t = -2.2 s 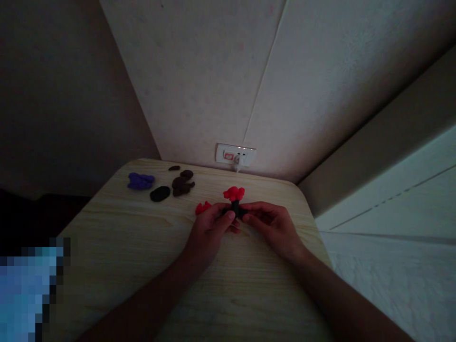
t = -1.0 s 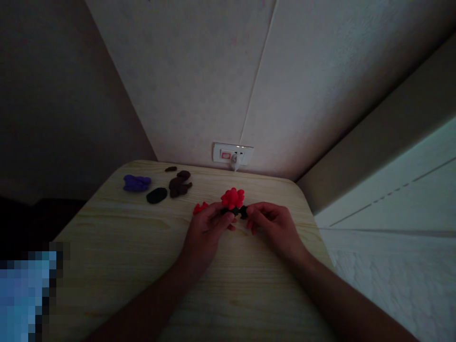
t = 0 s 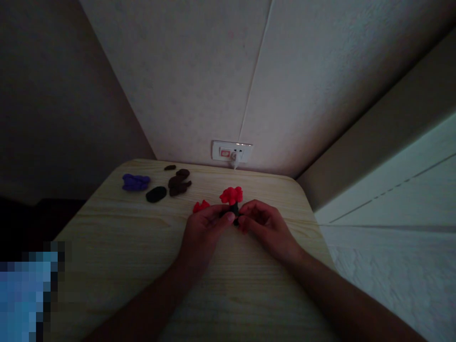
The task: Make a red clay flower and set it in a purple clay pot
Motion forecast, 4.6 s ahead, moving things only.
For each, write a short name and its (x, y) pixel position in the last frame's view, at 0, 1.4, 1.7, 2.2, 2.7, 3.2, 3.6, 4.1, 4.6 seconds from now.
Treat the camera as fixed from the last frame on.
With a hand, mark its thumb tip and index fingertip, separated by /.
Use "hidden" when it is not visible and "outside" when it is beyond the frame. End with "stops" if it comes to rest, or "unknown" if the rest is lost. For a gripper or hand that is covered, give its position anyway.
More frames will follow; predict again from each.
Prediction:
red clay flower with dark stem: (232, 199) (227, 195) (236, 200) (239, 201) (245, 187) (199, 184) (185, 193) (180, 194) (185, 191)
dark clay scrap: (237, 221) (241, 214) (241, 218) (240, 222) (238, 226) (256, 290) (255, 292) (257, 297) (257, 298)
left hand: (236, 213)/(234, 205) (232, 208)/(231, 205) (238, 215)/(238, 210) (240, 216)/(238, 209) (240, 218)/(237, 213) (263, 282)/(265, 268) (263, 285)/(266, 271) (264, 293)/(269, 274) (264, 294)/(270, 276)
right hand: (237, 220)/(241, 216) (242, 218)/(246, 212) (237, 230)/(237, 213) (238, 213)/(235, 221) (243, 197)/(243, 201) (200, 195)/(204, 198) (190, 203)/(193, 205) (186, 204)/(188, 205) (189, 201)/(192, 200)

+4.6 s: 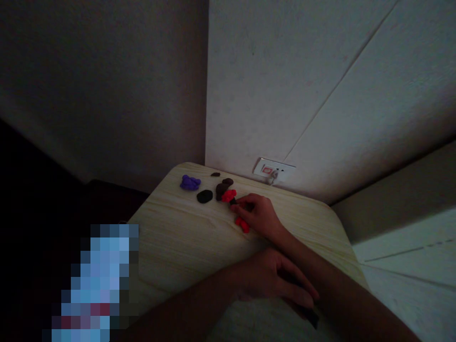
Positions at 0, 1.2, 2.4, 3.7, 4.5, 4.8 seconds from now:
red clay flower with dark stem: (230, 198) (225, 204) (226, 209) stops
dark clay scrap: (310, 315) (313, 322) (284, 235) hidden hidden hidden
left hand: (324, 311)/(320, 298) (324, 318)/(323, 305) (291, 229)/(285, 223) (295, 238)/(283, 258) (273, 242)/(280, 240) (269, 241)/(271, 237)
right hand: (233, 207)/(234, 207) (230, 214)/(236, 217) (287, 238)/(286, 222) (298, 237)/(287, 231) (284, 233)/(273, 221) (275, 247)/(270, 226)

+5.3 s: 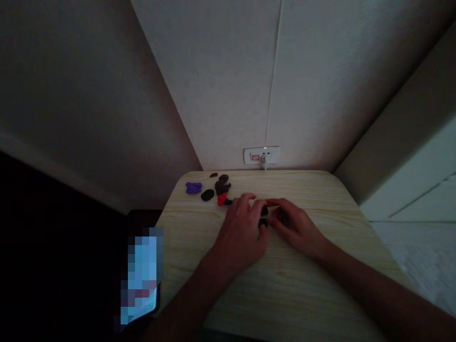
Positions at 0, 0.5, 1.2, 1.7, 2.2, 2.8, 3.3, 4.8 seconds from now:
dark clay scrap: (264, 216) (260, 221) hidden hidden (211, 189) stops
purple clay lump: (194, 188) (194, 188) (191, 187) (174, 186) (224, 215) (263, 214) (267, 213) (265, 222)
left hand: (261, 226)/(269, 205) (191, 196)/(188, 191) (194, 192)/(197, 184) (180, 186)/(182, 187) (234, 212)/(235, 221) (269, 215)/(262, 210) (266, 216)/(262, 214) (266, 216)/(264, 215)
right hand: (269, 219)/(265, 205) (259, 226)/(253, 215) (207, 187)/(207, 188) (204, 198)/(206, 193) (238, 186)/(233, 193) (269, 211)/(264, 208) (263, 226)/(265, 206) (267, 218)/(267, 216)

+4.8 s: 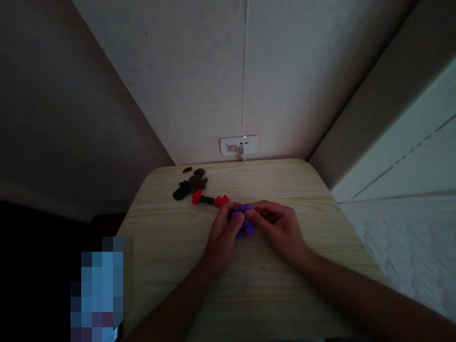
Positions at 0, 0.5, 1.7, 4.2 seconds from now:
purple clay lump: (243, 219) (239, 223) (234, 228) (256, 232)
left hand: (244, 212)/(243, 210) (246, 210)/(243, 212) (240, 216)/(238, 226) (238, 213)/(243, 225)
right hand: (245, 215)/(245, 212) (245, 210)/(252, 211) (240, 240)/(245, 242) (237, 221)/(252, 237)

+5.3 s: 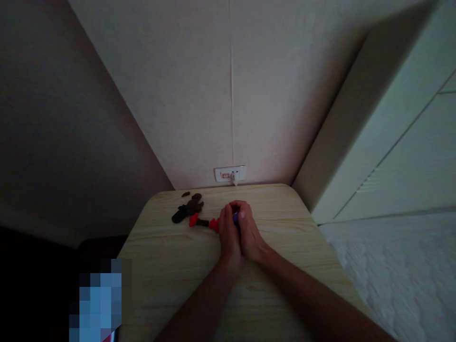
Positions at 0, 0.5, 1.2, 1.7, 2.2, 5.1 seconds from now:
purple clay lump: (236, 219) hidden hidden hidden hidden (258, 234)
right hand: (243, 213)/(230, 208) (238, 216)/(225, 202) (232, 225)/(226, 222) (233, 219)/(240, 233) (235, 212)/(241, 233) (280, 196)/(278, 194)

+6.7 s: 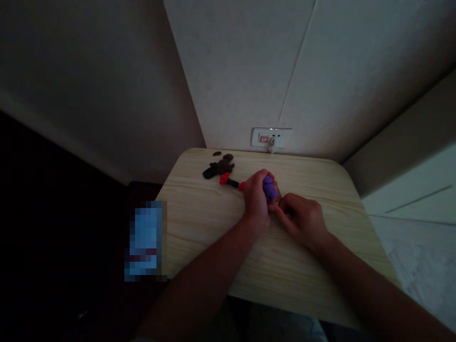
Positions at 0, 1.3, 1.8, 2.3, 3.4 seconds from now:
left hand: (267, 168)/(271, 180) (289, 183)/(284, 183) (282, 181)/(280, 184) (278, 178)/(276, 187) (285, 181)/(279, 187)
right hand: (271, 208)/(281, 216) (287, 181)/(283, 189) (284, 183)/(284, 190) (288, 183)/(284, 190) (291, 181)/(291, 181)

